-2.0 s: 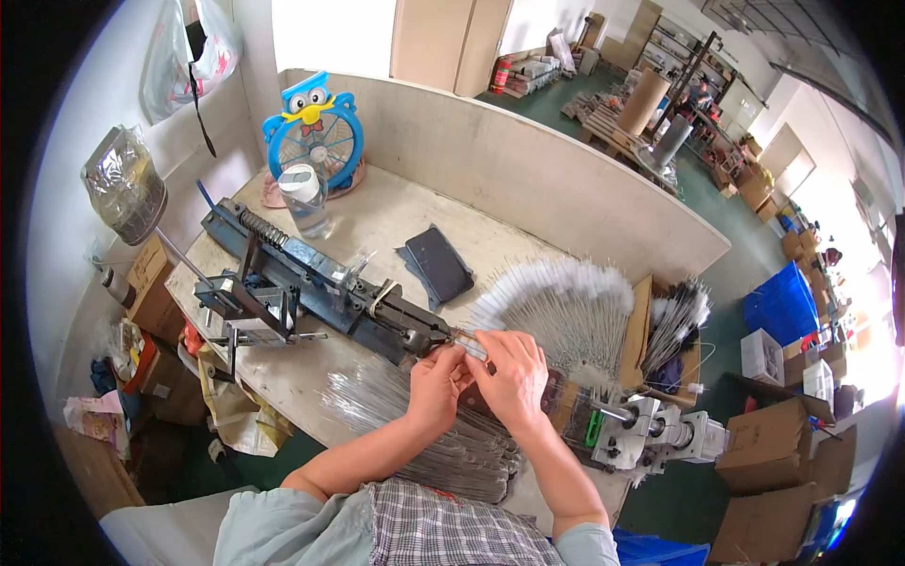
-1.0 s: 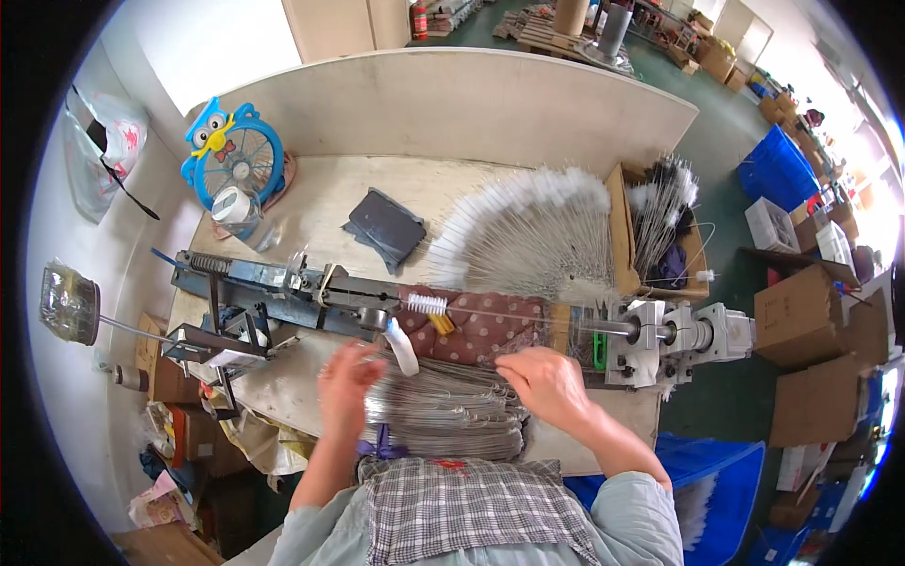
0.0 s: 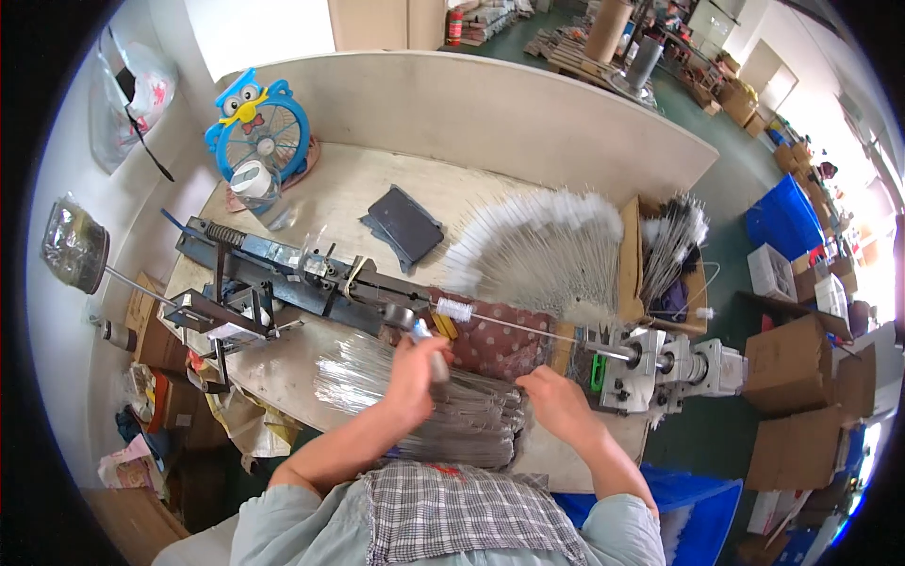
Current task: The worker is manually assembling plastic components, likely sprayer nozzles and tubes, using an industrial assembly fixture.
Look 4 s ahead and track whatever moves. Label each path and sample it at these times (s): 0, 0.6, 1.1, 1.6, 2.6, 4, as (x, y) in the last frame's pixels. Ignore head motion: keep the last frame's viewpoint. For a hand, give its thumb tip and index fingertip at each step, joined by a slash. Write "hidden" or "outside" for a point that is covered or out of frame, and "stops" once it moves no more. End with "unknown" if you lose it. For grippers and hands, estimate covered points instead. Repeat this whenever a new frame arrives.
white-wrapped clamp lever: (431, 351) (354, 316) (354, 316) (354, 316) (419, 345) (415, 340)
yellow bristle clip: (444, 324) (444, 324) (444, 324) (444, 324) hidden (482, 322)
wire-stem brush: hidden (636, 223) (577, 323) (520, 328) (496, 321) (481, 311)
left hand: (437, 338)/(437, 334) (449, 350)/(469, 370) (562, 343)/(561, 339) (533, 328)/(544, 305) (423, 335)/(409, 355) (368, 345)/(373, 351)
right hand: (529, 393)/(521, 383) (638, 327)/(635, 314) (591, 318)/(594, 310) (568, 338)/(568, 331) (430, 305)/(433, 297) (496, 329)/(493, 317)

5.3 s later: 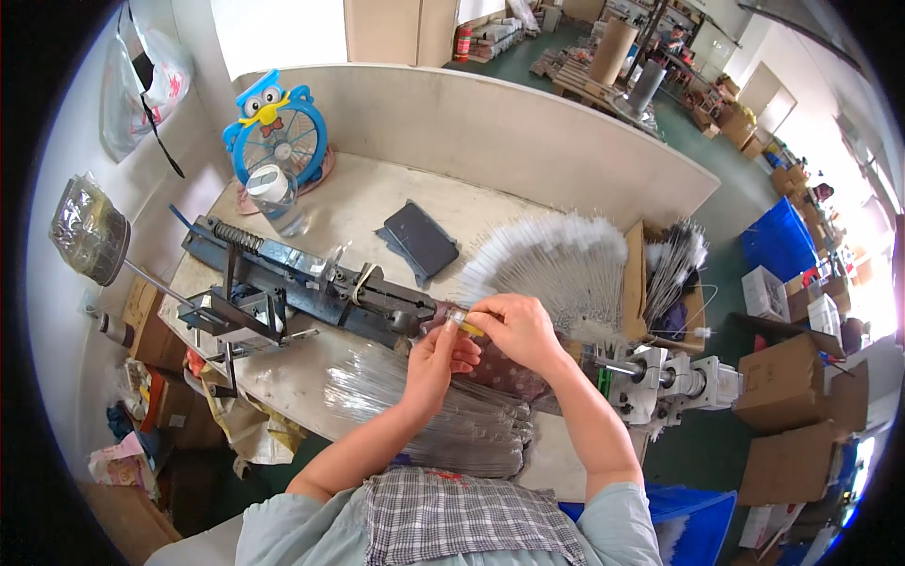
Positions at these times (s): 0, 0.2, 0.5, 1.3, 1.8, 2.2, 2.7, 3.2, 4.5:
wire-stem brush: (509, 333) (509, 333) (509, 333) (509, 333) (509, 333) (509, 333) (509, 333) (509, 333) (534, 371)
white bristle tuft: (455, 317) (456, 316) (461, 317) (458, 319) (463, 322) (465, 320) (470, 320) (470, 320) (482, 377)
left hand: (449, 321)/(469, 337) (434, 314)/(467, 322) (444, 321)/(457, 323) (450, 324)/(457, 320) (447, 326)/(455, 324) (446, 321)/(457, 320) (412, 324)/(449, 322) (223, 362)/(236, 364) (365, 333)/(407, 363)
right hand: (474, 318)/(477, 315) (470, 325)/(475, 311) (468, 330)/(469, 307) (473, 335)/(471, 313) (471, 336)/(477, 308) (483, 337)/(491, 314) (496, 348)/(497, 334) (499, 398)/(498, 390) (622, 363)/(617, 353)

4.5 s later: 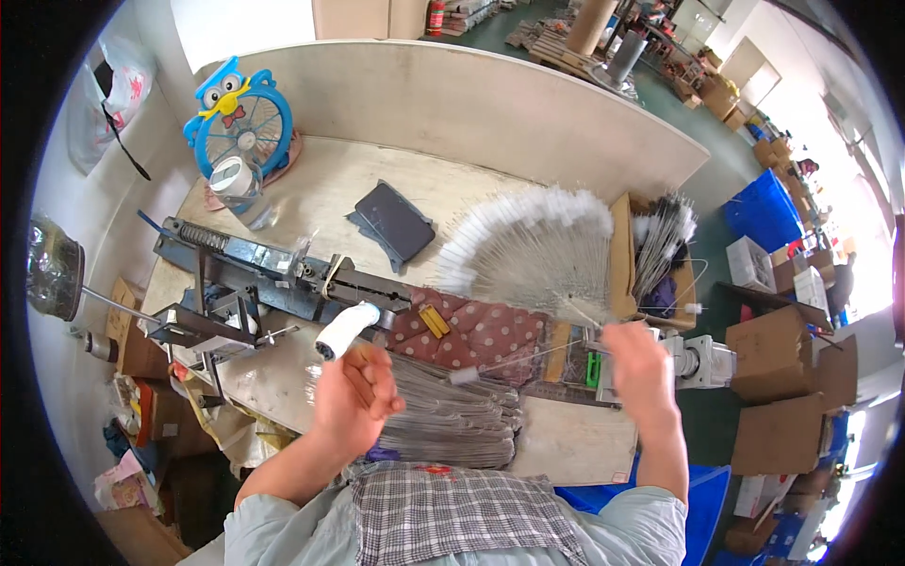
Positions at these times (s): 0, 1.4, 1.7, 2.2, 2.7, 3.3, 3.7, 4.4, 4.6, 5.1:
white-wrapped clamp lever: (346, 330) (344, 328) (417, 350) (407, 342) (413, 351) stops
yellow bristle clip: (434, 321) hidden hidden (432, 318) (438, 339) (497, 313) (507, 336) (450, 315) (448, 311) (441, 301)
wire-stem brush: (580, 311) (506, 327) stops
white bristle tuft: hidden hidden hidden hidden (273, 335) (430, 341) (490, 318) (434, 308) stops
left hand: (338, 331)/(384, 361) (348, 324)/(370, 335) (421, 343)/(402, 357) (420, 346)/(412, 346) (268, 336)/(280, 341) (422, 351)/(426, 352) (475, 327)/(482, 327) (429, 316)/(443, 325) (412, 303)/(443, 316) (422, 315)/(428, 311)
right hand: (613, 348)/(608, 338) (417, 309)/(423, 305) (425, 307)/(432, 306) (432, 328)/(433, 305) (449, 344)/(447, 332) (514, 320)/(510, 304) (518, 337)/(513, 321) (459, 306)/(457, 304) (452, 315)/(454, 305) (446, 322)/(441, 301)

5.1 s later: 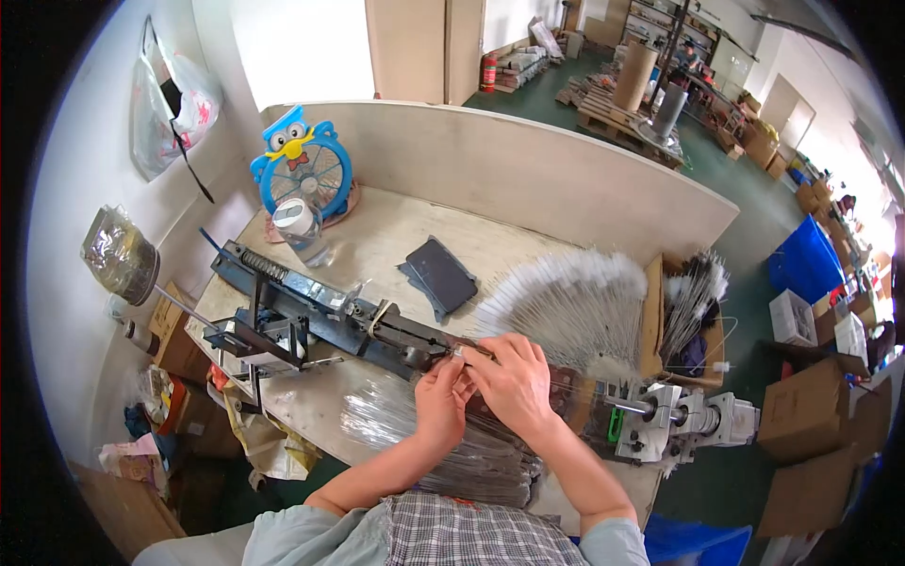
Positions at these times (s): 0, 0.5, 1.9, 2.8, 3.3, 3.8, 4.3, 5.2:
black dispenser crank: (250, 408) (250, 408) (250, 408) (221, 385) (226, 405) stops
white bristle tuft: (458, 352) (450, 356) (477, 363) (477, 363) (477, 363) (477, 363) (477, 363) hidden
left hand: (455, 362)/(460, 358) (461, 363)/(465, 355) (420, 354)/(465, 356) (214, 379)/(225, 383) (370, 414)/(370, 399) (441, 398)/(440, 386) (374, 371)/(401, 393) (553, 345)/(557, 339)
right hand: (475, 369)/(471, 349) (476, 371)/(471, 354) (500, 382)/(502, 374) (464, 447)/(472, 444) (491, 453)/(497, 443) (510, 448)/(514, 442) (520, 464)/(525, 457) (536, 453)/(535, 449)

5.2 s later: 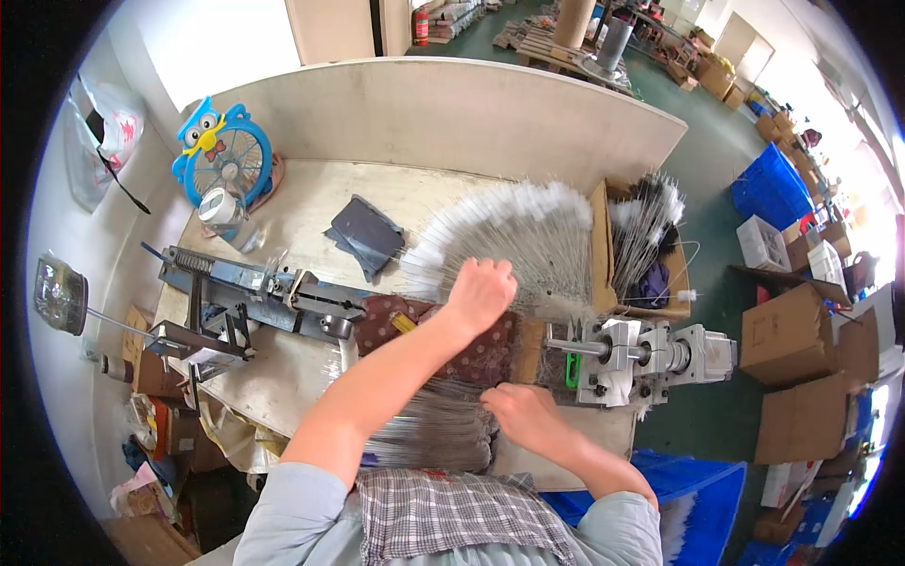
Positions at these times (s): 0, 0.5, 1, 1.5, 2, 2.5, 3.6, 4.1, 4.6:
white-wrapped clamp lever: (348, 354) (348, 354) (348, 354) (348, 354) (414, 360) (379, 351) (366, 355) stops
yellow bristle clip: (404, 324) (404, 324) (404, 324) (404, 324) (404, 324) (404, 324) (413, 329) (412, 332) (412, 360)
wire-stem brush: hidden (452, 335) (442, 341) (432, 326) (444, 329) stops
black dispenser crank: (185, 412) (185, 412) (185, 412) (185, 412) (185, 412) (185, 412) (217, 400) stops
left hand: (496, 290)/(500, 283) (504, 424)/(523, 399) (487, 331)/(503, 337) (393, 344)/(422, 363) (396, 350)/(378, 368) (398, 357)/(390, 349) (249, 391)/(248, 391) (275, 342)/(292, 349) (299, 355)/(307, 359)
right hand: (493, 409)/(492, 405) (564, 311)/(556, 298) (547, 349)/(548, 331) (402, 325)/(404, 319) (389, 315)/(391, 311) (417, 358)/(405, 344) (423, 335)/(420, 318) (423, 339)/(427, 327) (439, 359)/(427, 343)

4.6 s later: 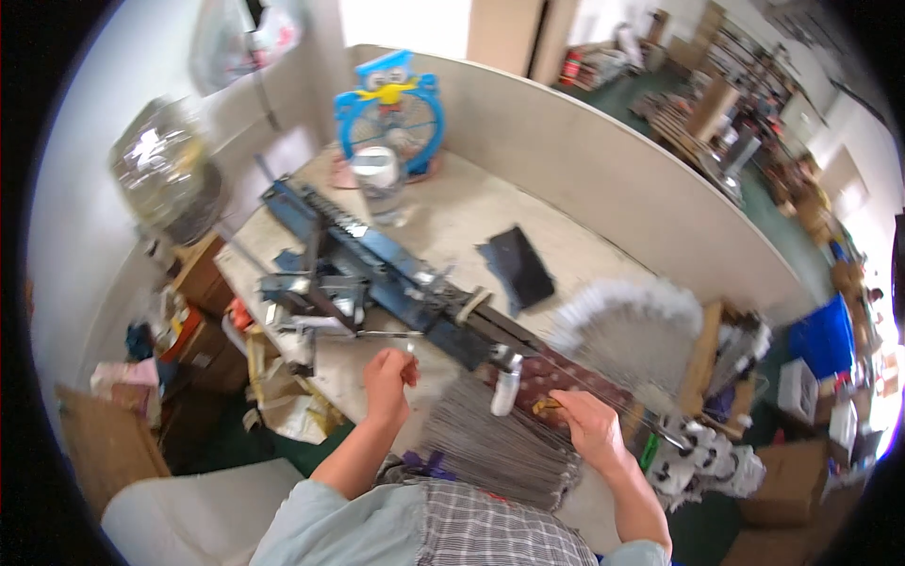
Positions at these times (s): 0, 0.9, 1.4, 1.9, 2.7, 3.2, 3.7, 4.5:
yellow bristle clip: (546, 408) (587, 406) (556, 359) (540, 366) (538, 351) (541, 356) (543, 355) (529, 372)
white bristle tuft: (410, 347) (583, 378) (554, 364) (555, 365) (551, 364) (558, 370) (565, 370) (574, 371)
left hand: (408, 354)/(414, 361) (565, 386)/(570, 387) (539, 366)/(546, 376) (512, 351)/(536, 361) (538, 366)/(541, 364) (541, 368)/(543, 365) (524, 356)/(539, 359) (504, 381)/(513, 374)
right hand: (561, 411)/(557, 394) (602, 416)/(607, 401) (564, 367)/(567, 358) (544, 373)/(555, 351) (556, 380)/(559, 364) (562, 384)/(568, 367) (558, 380)/(571, 357) (590, 429)/(595, 418)

